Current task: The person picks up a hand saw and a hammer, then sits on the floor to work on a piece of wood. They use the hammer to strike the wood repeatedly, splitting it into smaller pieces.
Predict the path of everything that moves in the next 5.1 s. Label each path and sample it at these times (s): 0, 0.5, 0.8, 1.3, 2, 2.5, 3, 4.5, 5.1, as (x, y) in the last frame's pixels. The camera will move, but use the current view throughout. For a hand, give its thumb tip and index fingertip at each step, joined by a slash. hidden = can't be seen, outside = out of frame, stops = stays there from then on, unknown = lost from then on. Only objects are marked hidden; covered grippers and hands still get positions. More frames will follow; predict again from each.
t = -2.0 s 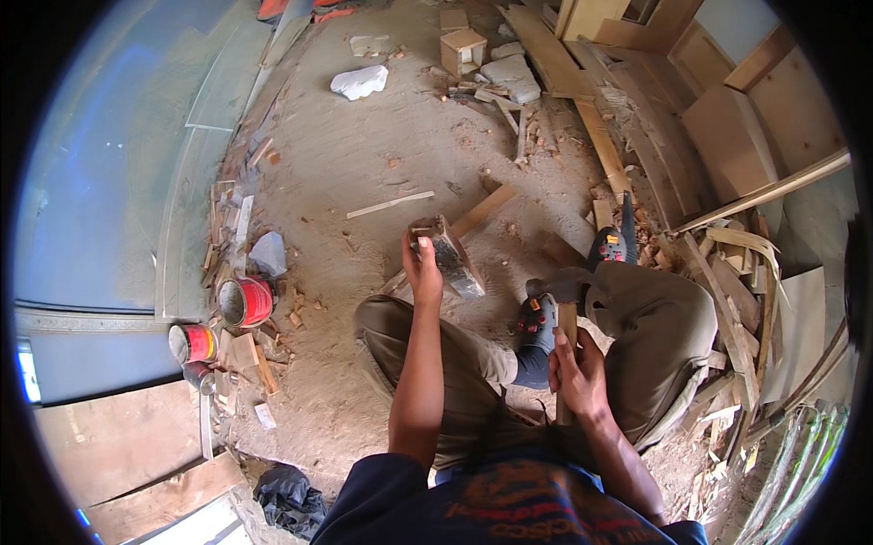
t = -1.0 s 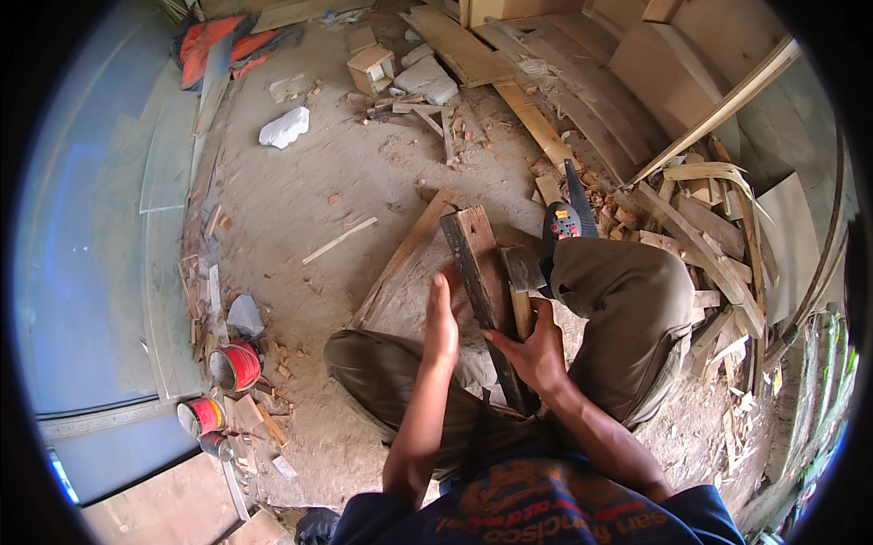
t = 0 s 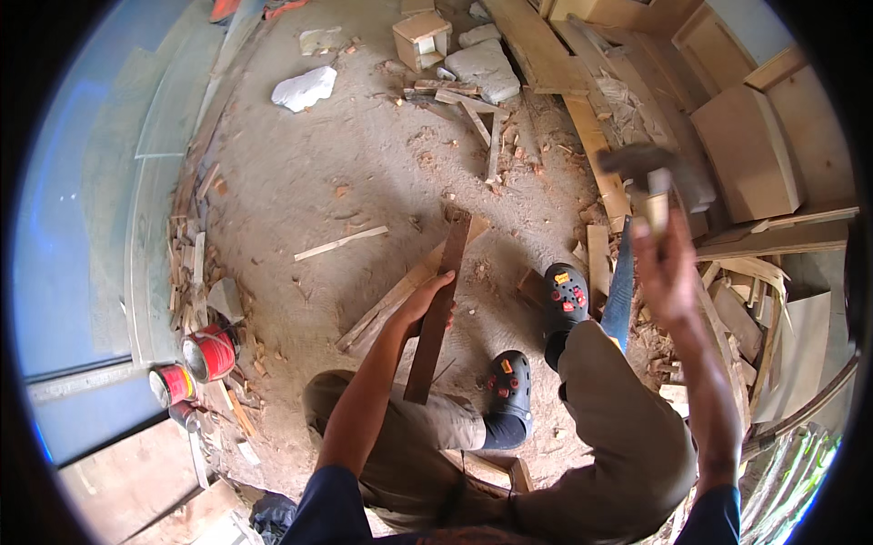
claw hammer with wooden handle: (657, 207) (502, 248) (504, 225) (518, 212) (489, 240) (483, 229) (493, 227) (504, 233) (524, 228)
left hand: (452, 272)/(451, 290) (454, 273)/(453, 294) (454, 270)/(455, 294) (455, 272)/(457, 298) (456, 264)/(456, 292) (455, 262)/(456, 291) (462, 274)/(454, 289) (460, 262)/(460, 273) (459, 269)/(455, 281)
right hand: (635, 227)/(640, 222) (497, 258)/(506, 241) (502, 235)/(514, 223) (509, 228)/(516, 212) (489, 247)/(498, 233) (482, 242)/(496, 229) (491, 237)/(505, 226) (504, 242)/(518, 231) (519, 240)/(531, 238)

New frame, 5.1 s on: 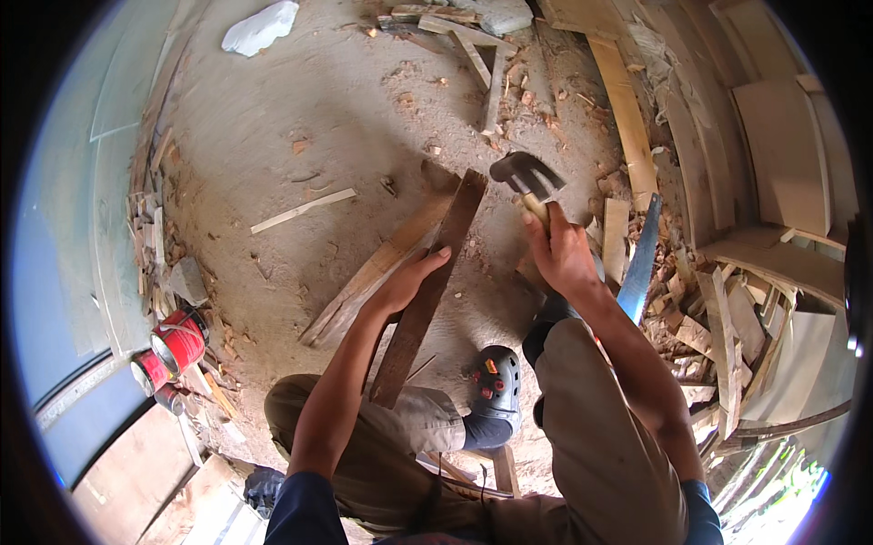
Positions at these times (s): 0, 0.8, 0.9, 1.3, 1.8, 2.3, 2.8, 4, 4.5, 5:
claw hammer with wooden handle: (535, 203) (583, 243) (583, 243) (590, 235) (540, 221) (534, 204) (528, 193) (531, 196) (559, 225) (570, 237)
dark wooden plank with nails: (430, 283) (467, 281) (467, 280) (472, 278) (377, 242) (382, 241) (399, 239) (398, 234) (416, 243) (445, 253)
left hand: (446, 247)/(442, 254) (472, 307)/(459, 265) (471, 307)/(458, 264) (472, 304)/(458, 256) (404, 251)/(376, 212) (419, 239)/(380, 214) (438, 231)/(404, 206) (435, 229)/(403, 202) (449, 263)/(419, 218) (457, 295)/(424, 267)
right hand: (527, 219)/(542, 216) (572, 249)/(570, 270) (569, 250)/(571, 269) (573, 246)/(576, 260) (533, 238)/(542, 243) (525, 219)/(537, 222) (517, 210)/(531, 204) (524, 210)/(534, 218) (533, 237)/(542, 246) (549, 241)/(547, 262)

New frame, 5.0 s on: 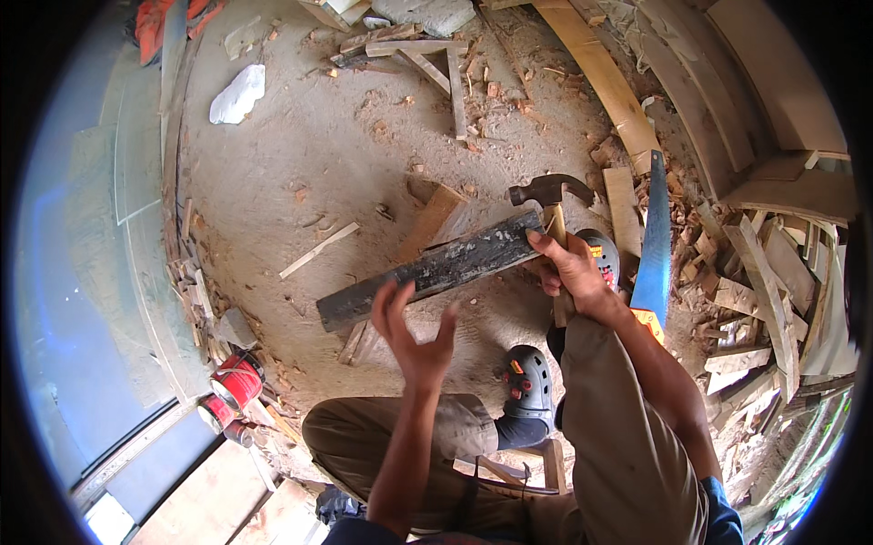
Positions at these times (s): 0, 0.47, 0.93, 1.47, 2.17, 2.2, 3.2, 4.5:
claw hammer with wooden handle: (555, 225) (541, 227) (567, 217) (532, 204) (519, 204) (515, 204) (502, 192) (479, 182)
dark wooden plank with nails: (431, 271) (418, 255) (388, 251) (365, 268) (361, 264) (360, 264) (355, 259) (379, 274)
left hand: (452, 308)/(413, 289) (396, 309)/(396, 293) (371, 266)/(361, 240) (362, 262)/(343, 254) (349, 261)/(347, 260) (351, 260)/(347, 259) (387, 248)/(366, 234) (417, 271)/(390, 246)
right hand: (530, 235)/(539, 255) (522, 233)/(526, 246) (550, 192)/(553, 231) (527, 224)/(539, 226) (513, 222)/(526, 227) (511, 222)/(523, 227) (498, 213)/(512, 210) (481, 195)/(497, 181)

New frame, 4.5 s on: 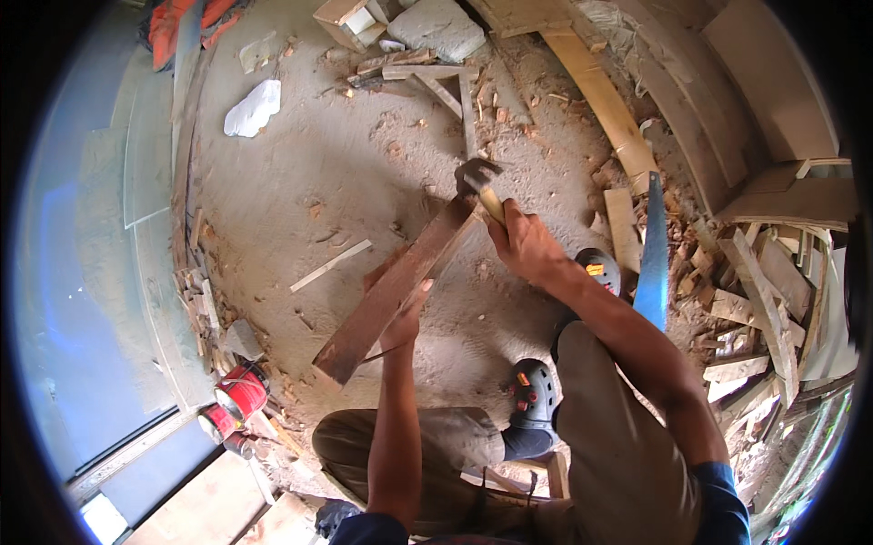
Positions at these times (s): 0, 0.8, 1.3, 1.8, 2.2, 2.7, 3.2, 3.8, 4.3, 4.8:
claw hammer with wooden handle: (491, 203) (493, 205) (497, 200) (525, 205) (490, 188) (506, 199) (504, 142) (493, 204) (510, 208) (515, 389)
dark wooden plank with nails: (396, 287) (401, 293) (406, 295) (411, 299) (404, 298) (407, 295) (403, 303) (403, 295) (397, 287) (276, 302)
left hand: (431, 285)/(407, 261) (436, 284)/(407, 259) (439, 288)/(403, 266) (434, 299)/(401, 279) (432, 294)/(391, 277) (433, 291)/(398, 275) (432, 299)/(393, 283) (426, 295)/(395, 277) (417, 289)/(385, 271) (216, 344)/(225, 296)
right hand: (492, 215)/(507, 202) (493, 217)/(511, 206) (501, 219)/(514, 207) (518, 226)/(534, 217) (491, 212)/(507, 200) (504, 220)/(521, 209) (484, 182)/(510, 162) (493, 227)/(509, 216) (508, 226)/(528, 220) (519, 431)/(535, 428)

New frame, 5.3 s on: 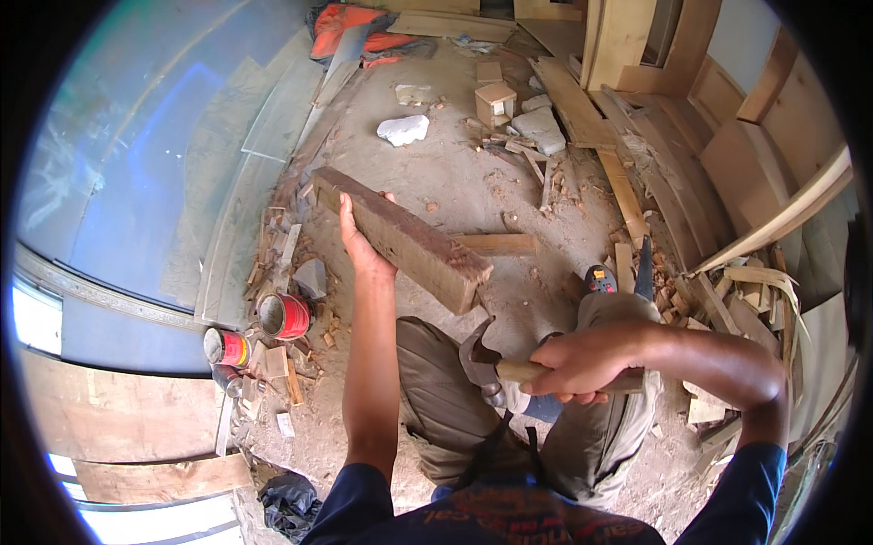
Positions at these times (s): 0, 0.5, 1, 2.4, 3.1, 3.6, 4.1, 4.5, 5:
claw hammer with wooden handle: (518, 371) (528, 385) (589, 397) (589, 406) (545, 452) (547, 445) (560, 408) (539, 410) (547, 397)
dark wooden plank with nails: (400, 240) (422, 261) (473, 265) (488, 297) (451, 352) (451, 354) (472, 324) (461, 336) (463, 330)
left hand: (340, 196)/(365, 192) (359, 233)/(393, 224) (334, 228)/(359, 235) (479, 267)/(451, 264) (415, 275)/(397, 304) (409, 277)/(395, 306) (418, 266)/(415, 284) (407, 285)/(402, 295) (411, 284)/(399, 288)
right hand: (526, 388)/(561, 391) (535, 402)/(558, 419) (595, 431)/(613, 420) (598, 434)/(586, 434) (569, 473)/(540, 470) (564, 481)/(547, 466) (577, 447)/(557, 433) (551, 438)/(541, 436) (547, 404)/(572, 411)

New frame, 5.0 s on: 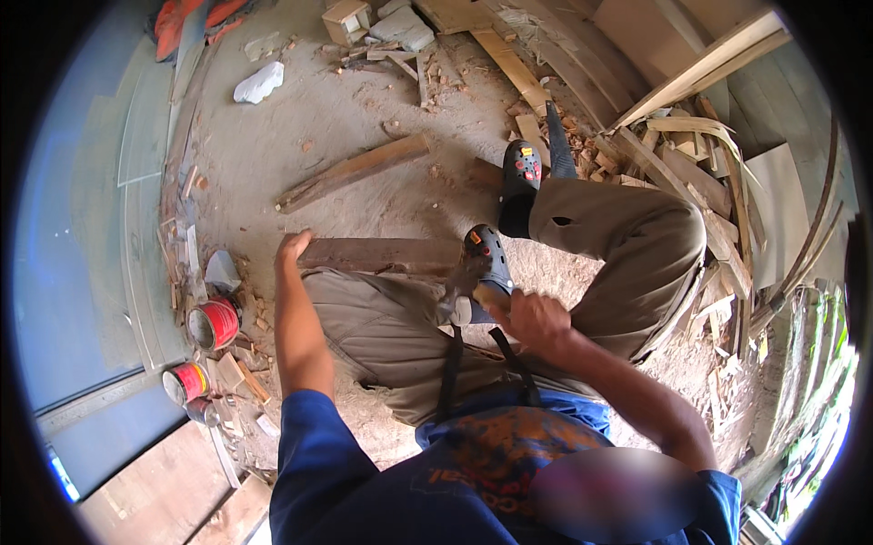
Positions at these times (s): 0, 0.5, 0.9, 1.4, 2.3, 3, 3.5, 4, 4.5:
claw hammer with wooden handle: (487, 300) (467, 218) (468, 213) (461, 294) (518, 321) (506, 314) (489, 243) (485, 305) (485, 314)
dark wooden plank with nails: (379, 258) (351, 238) (340, 239) (301, 249) (335, 275) (333, 277) (407, 244) (405, 232) (418, 238)
left hand: (308, 234)/(299, 244) (272, 246)/(272, 262) (234, 248)/(235, 271) (187, 230)/(196, 239) (217, 223)/(228, 231) (231, 235)/(250, 230) (411, 259)/(450, 253) (395, 213)/(413, 211) (410, 225)/(425, 227)
right hand: (490, 307)/(521, 306) (497, 227)/(501, 220) (488, 222)/(494, 212) (481, 320)/(492, 315) (519, 359)/(508, 342) (507, 356)/(504, 334) (482, 281)/(486, 265) (482, 328)/(485, 321) (477, 342)/(495, 350)

